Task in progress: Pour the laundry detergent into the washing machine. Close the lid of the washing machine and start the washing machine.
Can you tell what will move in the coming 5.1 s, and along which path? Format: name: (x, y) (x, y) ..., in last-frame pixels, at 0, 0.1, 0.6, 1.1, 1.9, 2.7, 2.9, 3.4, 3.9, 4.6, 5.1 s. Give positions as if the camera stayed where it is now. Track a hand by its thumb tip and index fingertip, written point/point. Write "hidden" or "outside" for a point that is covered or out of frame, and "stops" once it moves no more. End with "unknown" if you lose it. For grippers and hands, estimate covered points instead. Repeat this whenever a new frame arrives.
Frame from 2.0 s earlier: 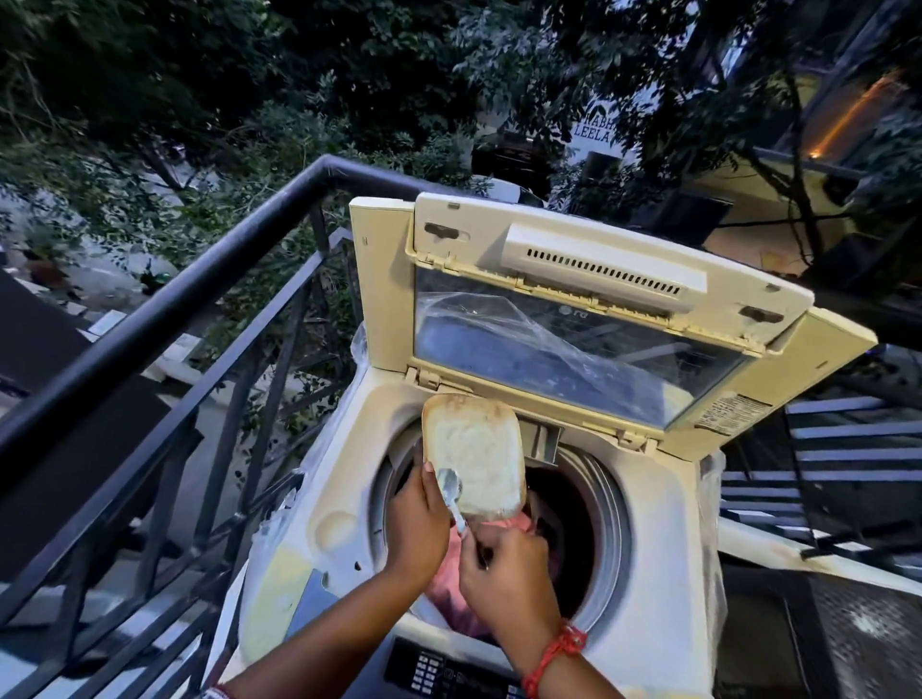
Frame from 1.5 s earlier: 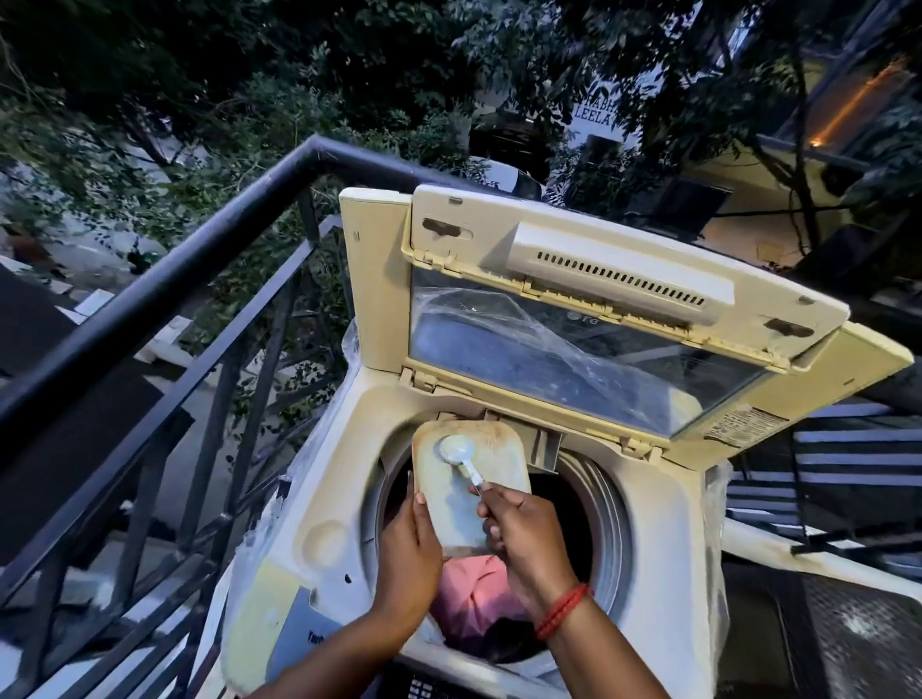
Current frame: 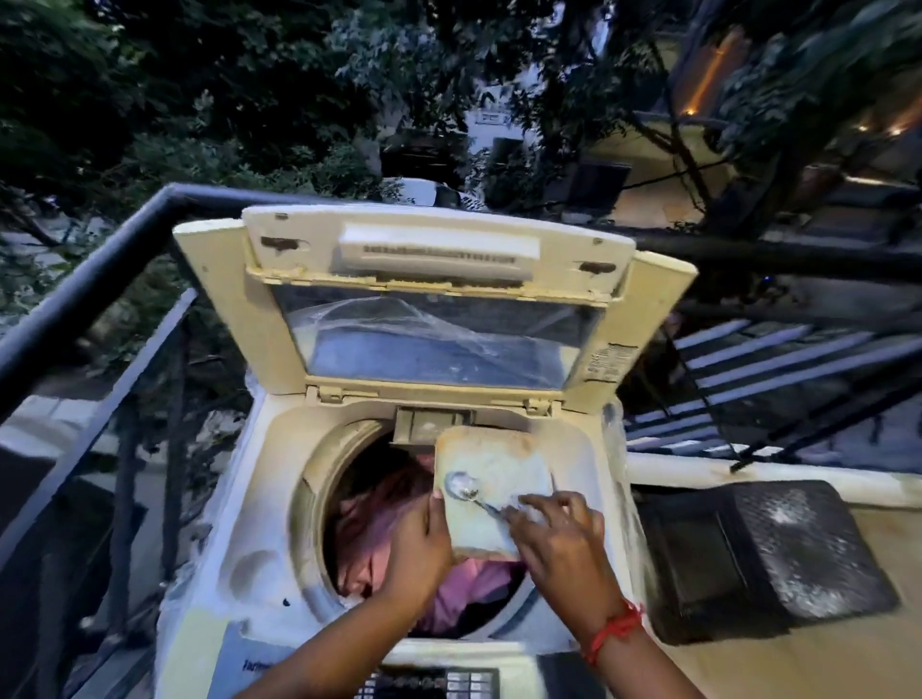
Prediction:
square cream detergent container: (493, 489) (527, 489) (735, 546) (802, 591) (804, 576) (808, 560) stops
metal spoon: (478, 499) (510, 498) (725, 556) (798, 593) (795, 573) (800, 564) stops
left hand: (436, 493)/(459, 508) (472, 489)/(496, 504) (727, 507)/(738, 528) (796, 545)/(785, 552) (782, 559)/(789, 530) (639, 482)/(674, 444) (534, 482)/(533, 444) (401, 507)/(411, 456) (411, 488)/(414, 438) (424, 479)/(420, 432) (416, 463)/(418, 415)
right hand: (514, 542)/(503, 514) (548, 530)/(541, 510) (815, 609)/(820, 606) (859, 636)/(865, 638) (848, 612)/(829, 612) (672, 487)/(672, 457) (549, 491)/(546, 457) (440, 497)/(450, 454) (421, 484)/(438, 438) (434, 468)/(447, 431) (434, 469)/(442, 426)

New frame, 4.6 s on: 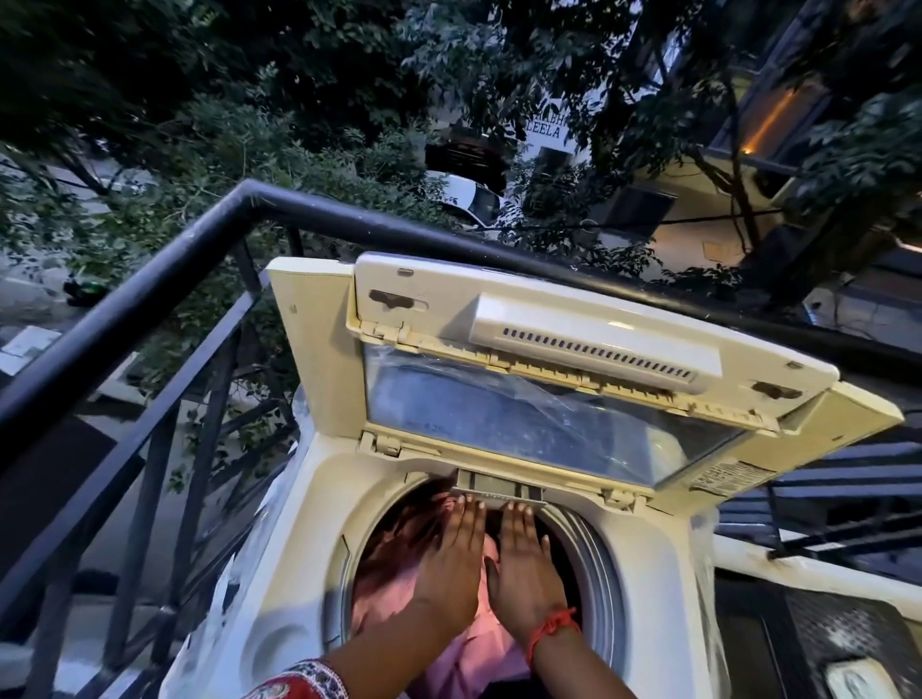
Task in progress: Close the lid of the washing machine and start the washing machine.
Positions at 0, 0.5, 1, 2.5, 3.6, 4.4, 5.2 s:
folding washing machine lid with window: (547, 401) (547, 401) (547, 401) (558, 479) (485, 589) stops
left hand: (474, 556)/(476, 500) (467, 535)/(476, 479) (476, 536)/(478, 482) (519, 493)/(513, 458) outside outside outside
right hand: (490, 549)/(507, 504) (486, 547)/(499, 494) (501, 547)/(499, 489) (720, 550)/(708, 545) outside outside outside

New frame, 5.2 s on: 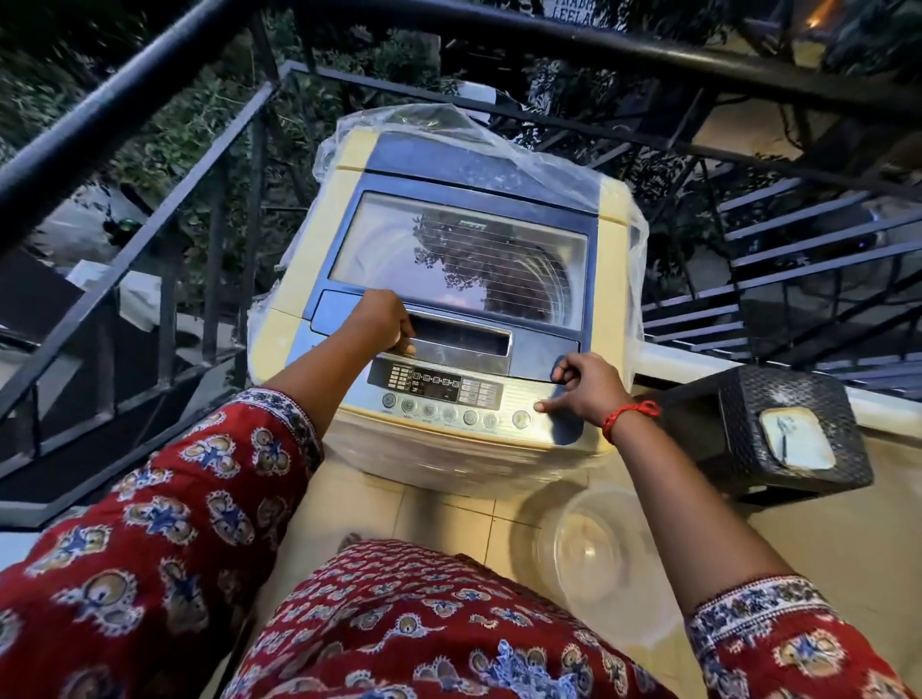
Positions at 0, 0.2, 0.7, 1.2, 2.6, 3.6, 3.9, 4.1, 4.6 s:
left hand: (399, 335)/(405, 341) (411, 340)/(410, 338) (408, 343)/(406, 340) (409, 347)/(406, 338) (407, 347)/(413, 329) (420, 313)/(432, 330) stops
right hand: (534, 413)/(555, 386) (533, 411)/(553, 386) (516, 420)/(548, 382) (516, 421)/(547, 382) (516, 340)/(494, 357) (470, 319)/(436, 336) (470, 320)/(439, 340) (468, 320)/(438, 340) (470, 324)/(444, 345)

